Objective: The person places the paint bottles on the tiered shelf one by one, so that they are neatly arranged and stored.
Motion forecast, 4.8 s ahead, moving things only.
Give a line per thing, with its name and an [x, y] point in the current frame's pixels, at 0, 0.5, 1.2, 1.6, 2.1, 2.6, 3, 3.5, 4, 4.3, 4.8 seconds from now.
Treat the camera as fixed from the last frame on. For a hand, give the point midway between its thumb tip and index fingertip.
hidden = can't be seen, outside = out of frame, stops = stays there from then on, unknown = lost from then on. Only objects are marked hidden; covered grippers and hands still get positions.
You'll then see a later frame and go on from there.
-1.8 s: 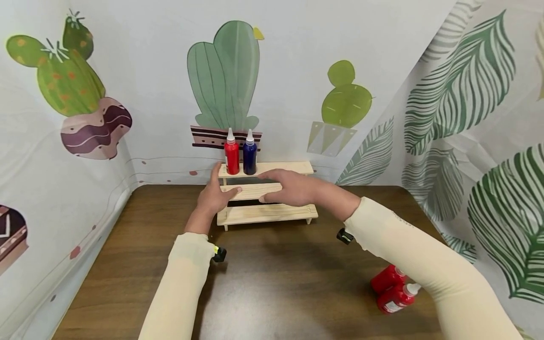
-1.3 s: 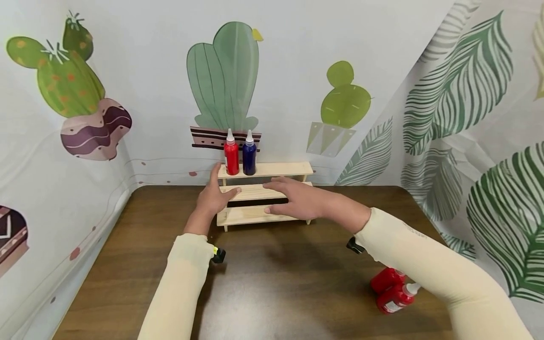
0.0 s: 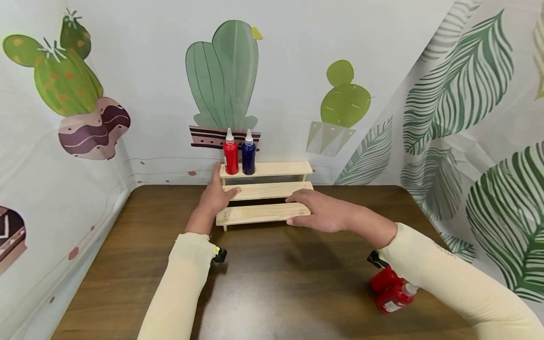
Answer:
right hand: [289, 210] [295, 216] [313, 229] [325, 232] [336, 234] [346, 243] [352, 247] [360, 255] [366, 263] [376, 272] [386, 278]

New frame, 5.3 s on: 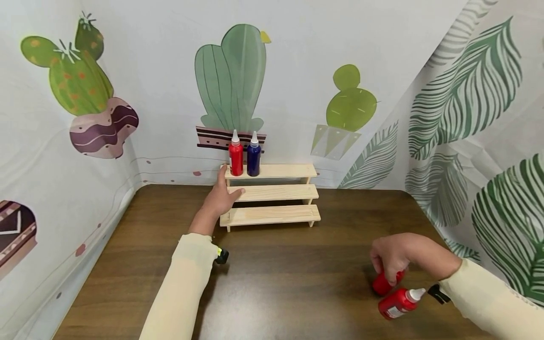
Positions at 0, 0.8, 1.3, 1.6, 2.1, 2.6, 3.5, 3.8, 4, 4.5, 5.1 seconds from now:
red paint bottle with white nozzle: [388, 279] [367, 268] [351, 250] [349, 243] [341, 225] [342, 216] [347, 218] [345, 218] [344, 217] [344, 212] [334, 211]
right hand: [390, 279] [374, 266] [357, 252] [351, 244] [347, 224] [347, 214] [349, 212] [348, 212] [346, 211] [345, 208] [334, 207]

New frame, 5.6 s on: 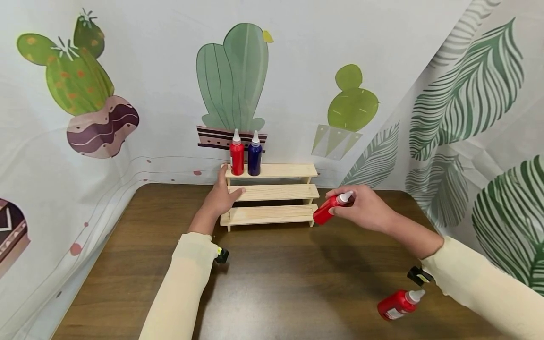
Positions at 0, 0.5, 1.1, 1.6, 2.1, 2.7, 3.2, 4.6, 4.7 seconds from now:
red paint bottle with white nozzle: [329, 209] [323, 205] [317, 197] [309, 191] [301, 184] [297, 175] [292, 173] [281, 164] [280, 164]
right hand: [331, 205] [327, 199] [320, 191] [311, 186] [303, 179] [298, 173] [293, 171] [281, 160] [281, 159]

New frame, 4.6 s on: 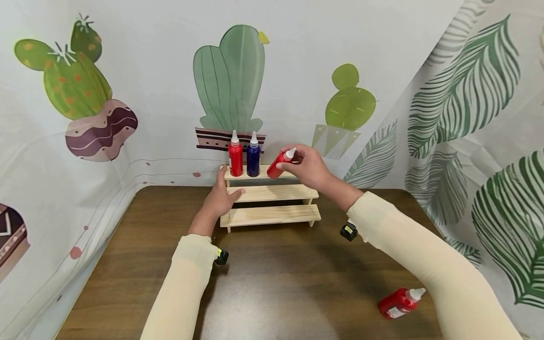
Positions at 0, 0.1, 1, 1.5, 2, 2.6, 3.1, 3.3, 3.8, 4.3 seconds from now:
red paint bottle with white nozzle: [280, 164] [279, 164] [274, 164] [273, 160] stops
right hand: [280, 160] [279, 160] [274, 160] [273, 155] [269, 153] [268, 153] [269, 157] [269, 157] [270, 162] [275, 163]

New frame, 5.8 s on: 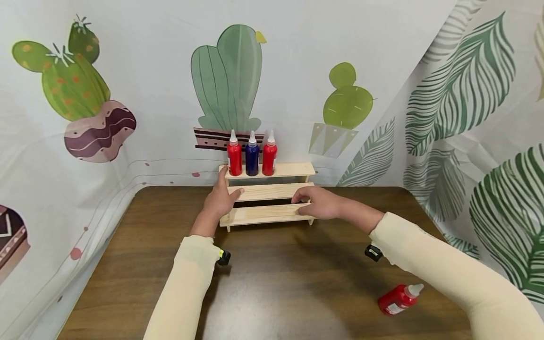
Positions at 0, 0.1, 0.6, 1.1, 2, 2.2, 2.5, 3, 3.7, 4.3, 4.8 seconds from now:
right hand: [295, 208] [297, 207] [310, 214] [316, 219] [325, 227] [329, 235] [339, 245] [347, 255] [363, 271] [390, 303] [396, 300]

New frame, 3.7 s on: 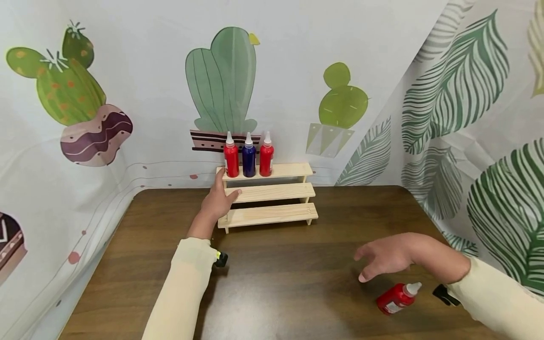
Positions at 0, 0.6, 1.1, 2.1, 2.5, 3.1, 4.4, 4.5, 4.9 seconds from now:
red paint bottle with white nozzle: [396, 298] [397, 299] [392, 296] [346, 249] [343, 225] [342, 213] [350, 185] [348, 187] [335, 187]
right hand: [360, 271] [388, 302] [394, 299] [348, 249] [350, 219] [357, 206] [359, 167] [357, 167] [340, 174]

